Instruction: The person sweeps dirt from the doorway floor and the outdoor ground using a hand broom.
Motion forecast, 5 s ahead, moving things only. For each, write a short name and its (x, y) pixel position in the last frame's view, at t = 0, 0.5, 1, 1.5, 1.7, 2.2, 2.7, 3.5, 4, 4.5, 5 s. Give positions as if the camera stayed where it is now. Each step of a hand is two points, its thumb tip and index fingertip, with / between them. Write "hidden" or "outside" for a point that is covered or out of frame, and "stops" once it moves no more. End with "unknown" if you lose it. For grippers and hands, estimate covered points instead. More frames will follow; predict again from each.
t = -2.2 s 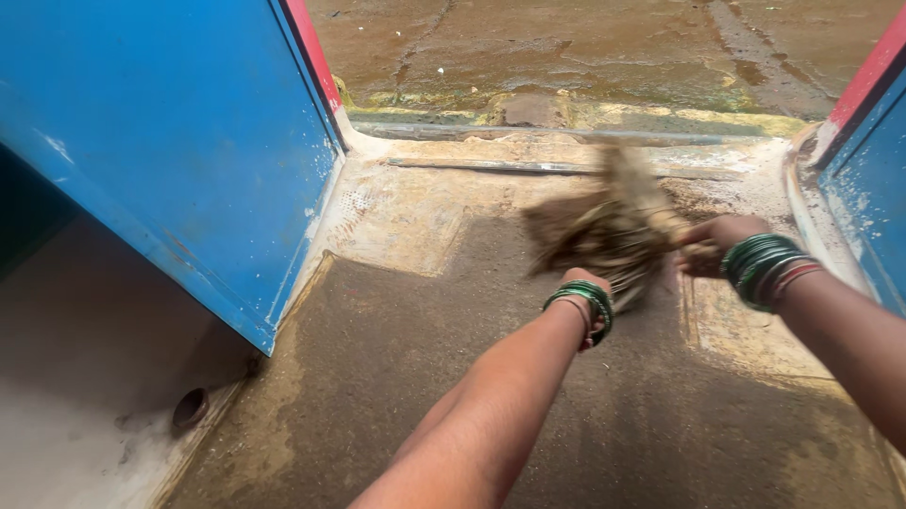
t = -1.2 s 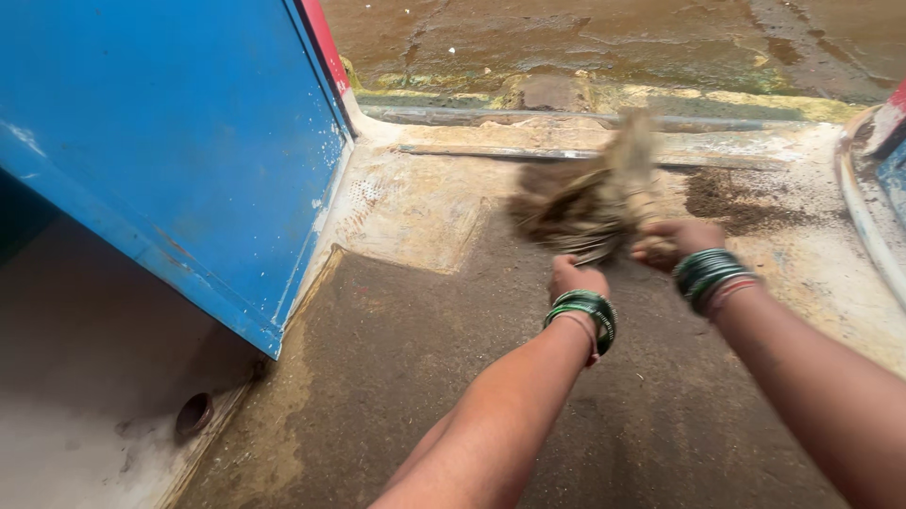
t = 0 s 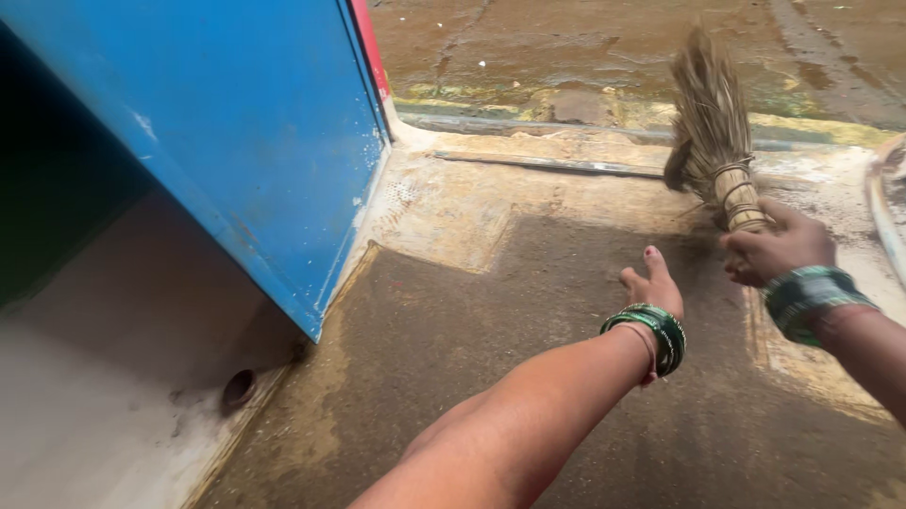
straw hand broom: (719, 156) (670, 227) (699, 212) (755, 219) (785, 176) (753, 256) (800, 141) (778, 160) (741, 186) (750, 206) (625, 219)
left hand: (648, 248)/(625, 272) (685, 258)/(687, 271) (671, 273)/(664, 277) (744, 295)/(740, 306) (740, 281)/(728, 297) (733, 308)/(715, 293) (773, 248)/(788, 265) (861, 213)/(834, 251) (735, 222)/(751, 253) (700, 240)/(702, 278) (641, 244)/(640, 270)
right hand: (728, 240)/(753, 205) (740, 267)/(736, 264) (820, 289)/(795, 265) (821, 271)/(829, 242) (826, 245)/(835, 204) (870, 291)/(858, 287) (816, 247)/(845, 204) (828, 227)/(826, 211) (872, 241)/(830, 232) (805, 245)/(806, 236) (724, 235)/(713, 251)

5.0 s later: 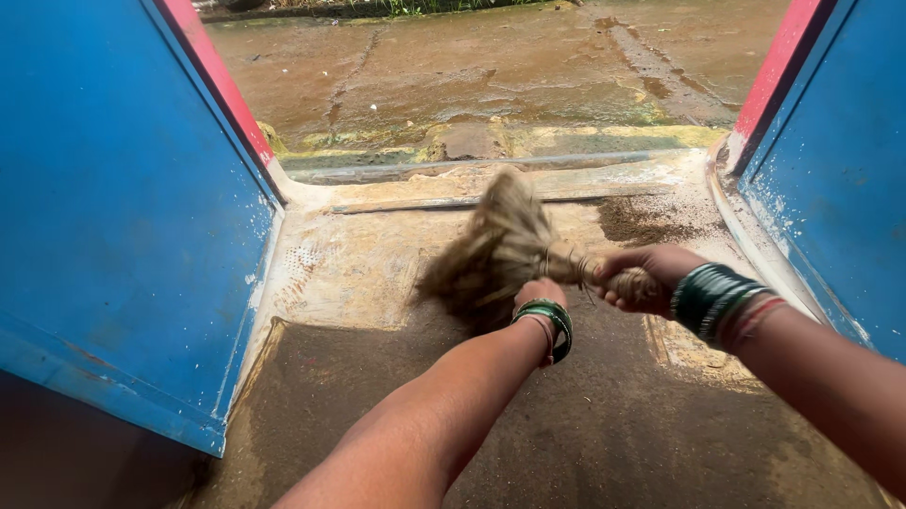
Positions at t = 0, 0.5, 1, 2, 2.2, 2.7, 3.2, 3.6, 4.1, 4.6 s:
straw hand broom: (517, 262) (605, 194) (566, 263) (590, 241) (597, 201) (577, 261) (620, 193) (624, 266) (616, 191) (630, 218)
left hand: (539, 278)/(545, 301) (566, 258)/(565, 284) (586, 308)/(583, 317) (607, 272)/(606, 308) (599, 255)/(603, 292) (586, 288)/(591, 309) (589, 246)/(598, 268) (605, 297)/(603, 315) (597, 265)/(593, 282) (633, 265)/(631, 278)
right hand: (601, 264)/(598, 276) (634, 242)/(642, 221) (644, 278)/(638, 276) (662, 274)/(659, 261) (648, 261)/(654, 235) (653, 316)/(638, 279) (678, 259)/(686, 219) (700, 302)/(684, 284) (670, 238)/(677, 208) (680, 250)/(680, 228)

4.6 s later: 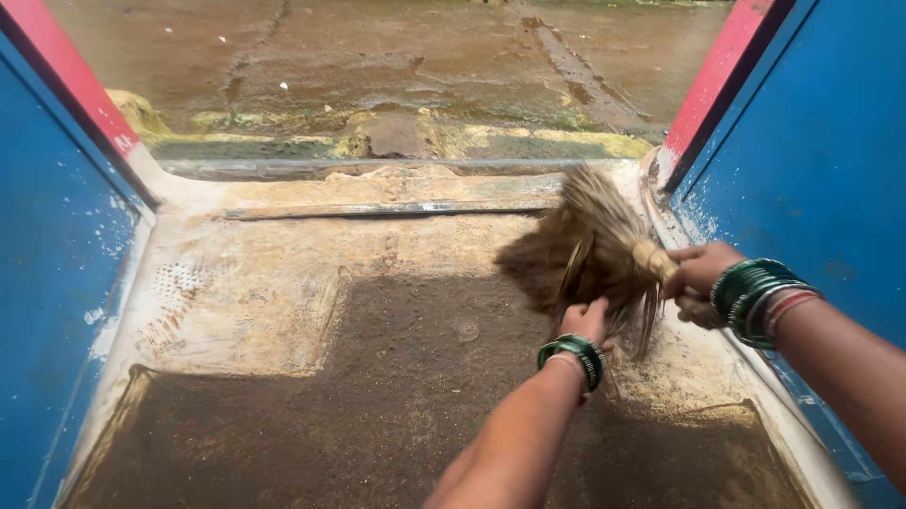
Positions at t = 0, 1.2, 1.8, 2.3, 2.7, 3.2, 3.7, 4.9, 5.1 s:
straw hand broom: (602, 252) (691, 229) (651, 208) (584, 199) (485, 321) (582, 356) (474, 370) (534, 313) (452, 234)
left hand: (599, 302)/(594, 314) (600, 322)/(591, 324) (570, 307)/(565, 311) (512, 309)/(504, 319) (492, 399)/(507, 425) (504, 440)/(511, 462) (491, 464)/(493, 485) (450, 374)/(440, 373) (405, 369)/(394, 367)
right hand: (661, 295)/(655, 266) (774, 319)/(768, 261) (704, 314)/(712, 255) (632, 333)/(641, 271) (571, 410)/(543, 346) (680, 384)/(661, 351) (608, 406)/(588, 396) (576, 354)/(576, 341) (483, 344)/(489, 299)

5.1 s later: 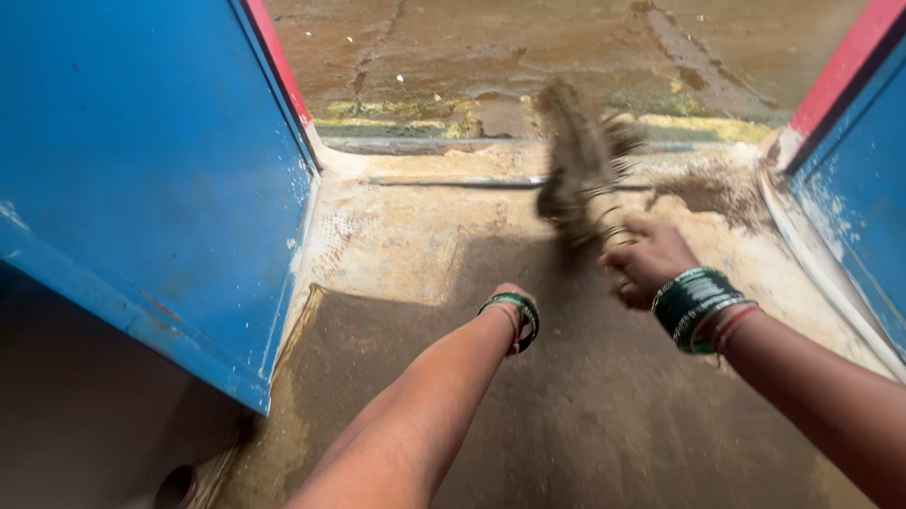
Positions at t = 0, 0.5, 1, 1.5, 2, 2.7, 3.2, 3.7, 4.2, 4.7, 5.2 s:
straw hand broom: (587, 177) (437, 197) (404, 222) (334, 229) (406, 133) (405, 162) (386, 201) (478, 140) (442, 206) (570, 149) (515, 203)
left hand: (522, 301)/(510, 302) (432, 268)/(417, 268) (409, 273)/(401, 276) (382, 278)/(376, 284) (349, 245)/(341, 260) (356, 265)/(338, 263) (382, 260)/(368, 259) (439, 232)/(433, 231) (462, 251)/(461, 254) (503, 242)/(502, 244) (521, 240)/(520, 240)
right hand: (607, 260)/(611, 232) (456, 225)/(457, 215) (438, 218)/(441, 219) (393, 232)/(391, 238) (418, 195)/(433, 168) (396, 207)/(401, 198) (415, 214)/(418, 222) (484, 190)/(489, 178) (485, 210)/(483, 218) (602, 196)/(610, 180) (573, 220)/(567, 222)

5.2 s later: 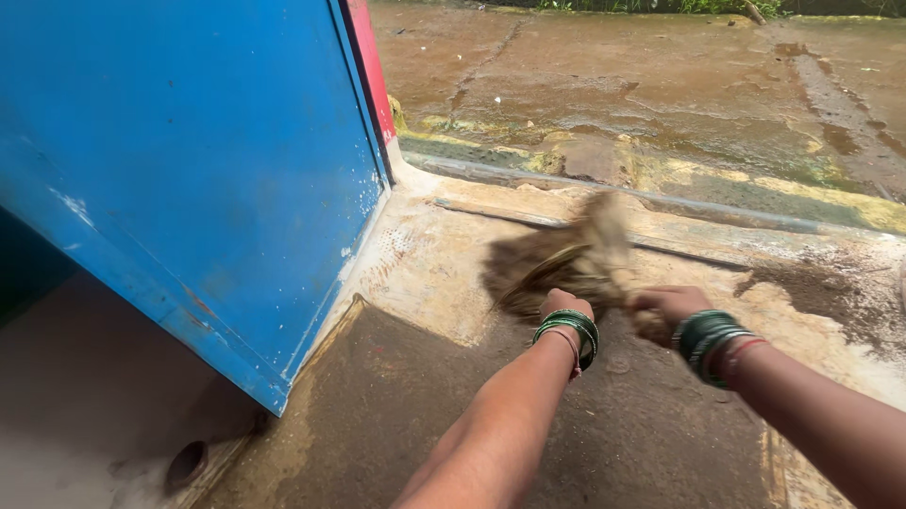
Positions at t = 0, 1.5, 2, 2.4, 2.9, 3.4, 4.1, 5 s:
straw hand broom: (573, 266) (699, 237) (563, 238) (694, 254) (607, 206) (736, 258) (704, 252) (740, 294)
left hand: (574, 306)/(573, 304) (606, 313)/(611, 317) (605, 310)/(598, 311) (602, 310)/(600, 306) (615, 315)/(615, 316) (624, 323)/(624, 319) (689, 306)/(675, 308) (719, 337)/(710, 340)
right hand: (636, 299)/(630, 299) (722, 280)/(735, 279) (606, 273)/(604, 276) (736, 289)/(738, 292) (660, 281)/(661, 259) (779, 292)/(785, 292) (758, 296)/(755, 296) (852, 340)/(846, 341)

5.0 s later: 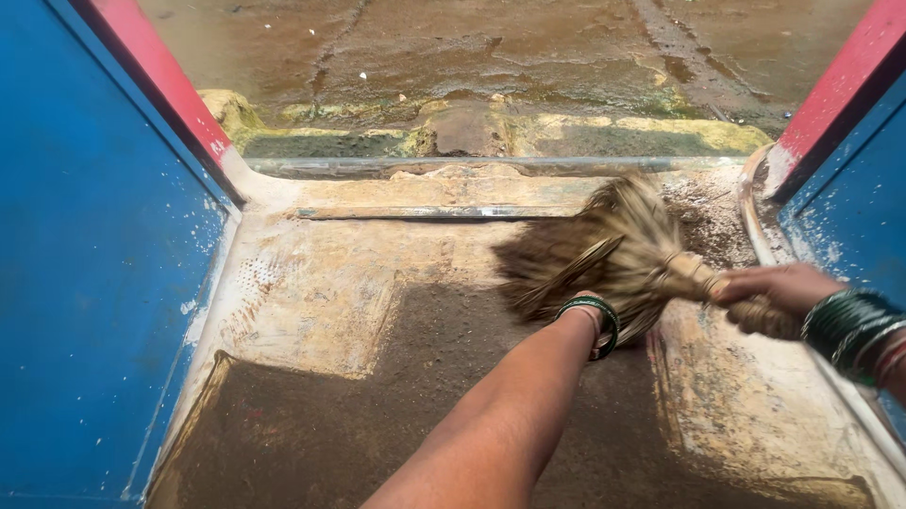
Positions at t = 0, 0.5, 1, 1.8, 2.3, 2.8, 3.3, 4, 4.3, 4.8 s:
straw hand broom: (623, 259) (663, 201) (669, 240) (706, 248) (707, 176) (706, 200) (710, 236) (705, 239) (737, 181) (720, 174)
left hand: (611, 306)/(604, 309) (618, 293)/(612, 298) (623, 297)/(619, 305) (642, 295)/(640, 306) (646, 289)/(644, 299) (644, 292)/(642, 302) (651, 293)/(650, 301) (641, 285)/(640, 292) (651, 281)/(642, 283) (641, 257)/(633, 250)
right hand: (726, 290)/(721, 289) (773, 259)/(766, 236) (759, 276)/(760, 260) (808, 275)/(798, 265) (823, 234)/(816, 209) (791, 258)/(798, 230) (812, 283)/(807, 257) (789, 287)/(791, 262) (807, 249)/(815, 217) (779, 237)/(791, 213)

